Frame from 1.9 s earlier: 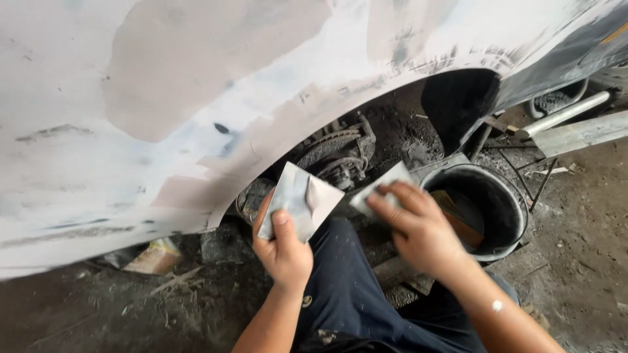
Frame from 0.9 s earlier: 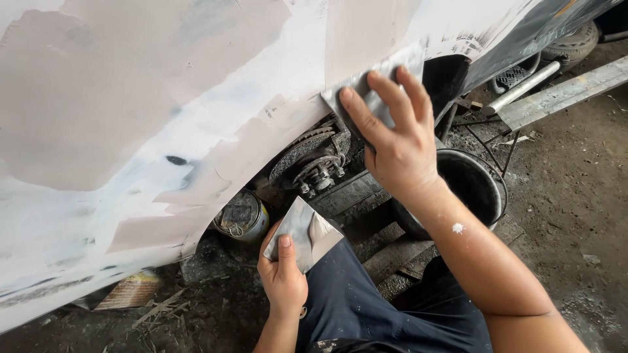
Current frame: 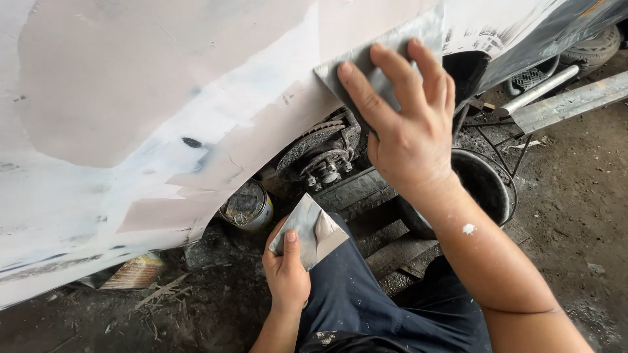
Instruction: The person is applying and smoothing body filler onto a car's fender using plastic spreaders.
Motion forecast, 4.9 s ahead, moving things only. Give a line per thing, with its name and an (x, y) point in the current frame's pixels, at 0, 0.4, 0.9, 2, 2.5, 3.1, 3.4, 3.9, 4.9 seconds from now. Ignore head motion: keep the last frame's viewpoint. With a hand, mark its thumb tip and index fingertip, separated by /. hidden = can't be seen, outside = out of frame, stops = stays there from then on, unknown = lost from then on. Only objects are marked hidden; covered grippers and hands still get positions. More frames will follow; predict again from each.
metal spreader with a blob of pink filler: (309, 230) (300, 227) (304, 218) (309, 230) (307, 232) (310, 231) (309, 231) (316, 215) (308, 232)
plain metal spreader: (381, 67) (375, 136) (376, 205) (427, 73) (413, 72) (370, 40) (382, 88) (364, 218) (441, 68)
left hand: (290, 233)/(296, 216) (280, 230)/(286, 212) (283, 224)/(289, 204) (290, 231)/(295, 214) (288, 232)/(293, 215) (290, 232)/(297, 217) (290, 232)/(297, 215) (294, 216)/(300, 199) (289, 236)/(294, 216)
right hand: (380, 104)/(345, 73) (370, 173)/(344, 150) (382, 235)/(360, 212) (418, 107)/(409, 69) (409, 114)/(399, 65) (386, 83)/(358, 29) (373, 121)/(353, 88) (376, 244)/(352, 213) (454, 97)/(444, 47)

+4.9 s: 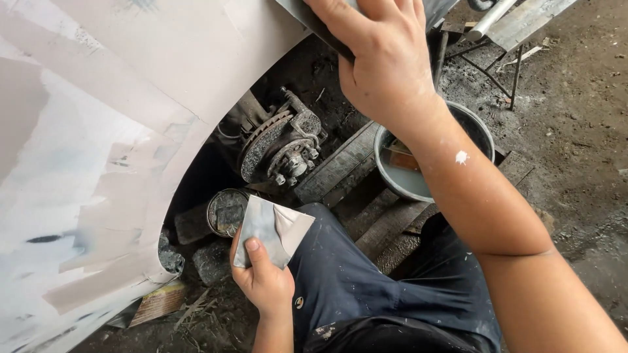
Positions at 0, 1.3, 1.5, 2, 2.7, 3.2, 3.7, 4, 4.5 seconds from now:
metal spreader with a blob of pink filler: (271, 230) (267, 232) (282, 221) (262, 206) (242, 236) (241, 238) (248, 236) (289, 207) (322, 213)
plain metal spreader: (324, 18) (341, 58) (320, 215) (326, 203) (351, 21) outside outside (343, 172) (355, 181)
left hand: (249, 242)/(254, 218) (245, 240)/(250, 219) (259, 233)/(250, 213) (240, 224)/(236, 202) (219, 244)/(219, 224) (218, 244)/(216, 225) (224, 242)/(223, 223) (257, 212)/(262, 189) (303, 215)/(303, 196)
right hand: (358, 44)/outside (344, 101)/(322, 71) (341, 217)/(308, 196) (343, 224)/(312, 213) (359, 51)/(345, 6) (392, 19)/outside (405, 16)/outside (363, 187)/(344, 152) (365, 217)/(337, 195)

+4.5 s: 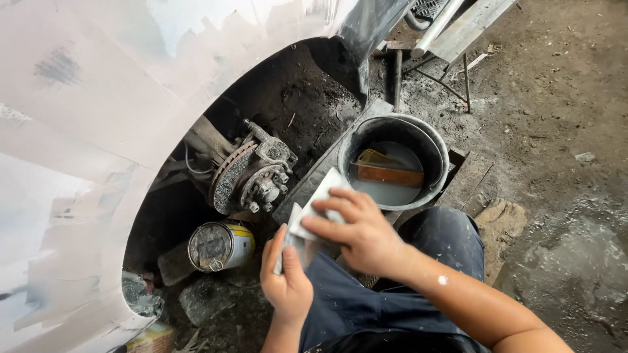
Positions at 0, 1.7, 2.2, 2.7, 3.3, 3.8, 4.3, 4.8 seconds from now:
metal spreader with a blob of pink filler: (297, 240) (363, 211) (359, 212) (358, 212) (310, 196) (267, 209) (298, 276) (301, 286)
plain metal spreader: (324, 206) (358, 273) (357, 268) (357, 269) (360, 265) (341, 209) outside outside
right hand: (339, 239)/(307, 222) (390, 289)/(356, 236) (382, 287)/(347, 241) (385, 286)/(347, 243) (399, 279)/(351, 260) (363, 224)/(327, 205) outside (368, 10)/outside

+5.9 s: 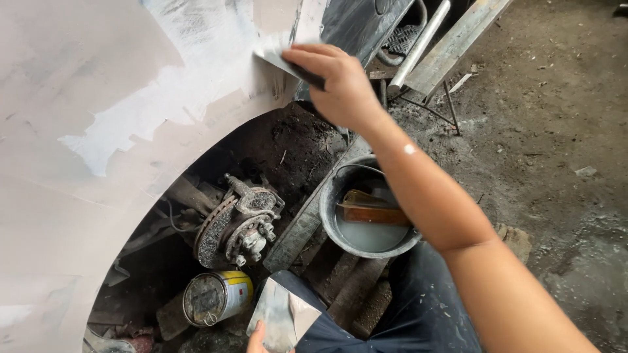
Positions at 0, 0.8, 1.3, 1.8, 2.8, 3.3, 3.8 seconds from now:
metal spreader with a blob of pink filler: hidden (274, 293) (250, 268) (258, 231) (303, 307) (309, 311) (306, 304)
plain metal spreader: (289, 63) (288, 42) (277, 108) (329, 210) (304, 88) (288, 5) hidden
right hand: (311, 73)/(286, 40) (306, 69)/(283, 29) (296, 137)/(271, 104) (347, 226)/(313, 208) outside (317, 30)/outside outside

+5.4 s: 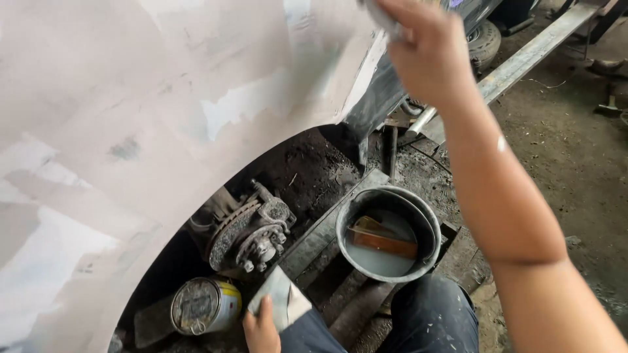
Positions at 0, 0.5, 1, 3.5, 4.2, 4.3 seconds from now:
metal spreader with a blob of pink filler: (281, 299) (283, 316) (279, 310) stops
right hand: (390, 35)/(371, 14) outside/(415, 11) outside/(376, 15) (383, 14)/(382, 19) (398, 12)/(395, 22) (386, 20)/(386, 25)

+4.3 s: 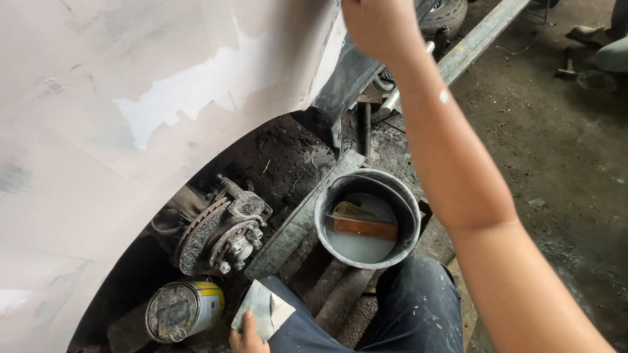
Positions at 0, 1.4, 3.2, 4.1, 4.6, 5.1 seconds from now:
metal spreader with a blob of pink filler: (263, 311) (230, 276) (257, 310) (259, 302) (260, 304) (254, 290)
plain metal spreader: hidden (300, 247) hidden (274, 142) (281, 144) (289, 147)
left hand: (247, 311)/(249, 305) (213, 292)/(220, 270) (253, 323)/(242, 311) (252, 321)/(246, 305) (244, 307)/(248, 307) (240, 299)/(237, 285)
right hand: (353, 6)/(353, 11) (320, 266)/(293, 252) (369, 39)/(370, 52) (301, 155)/(278, 129) (359, 34)/(356, 32) (314, 162)/(290, 140)

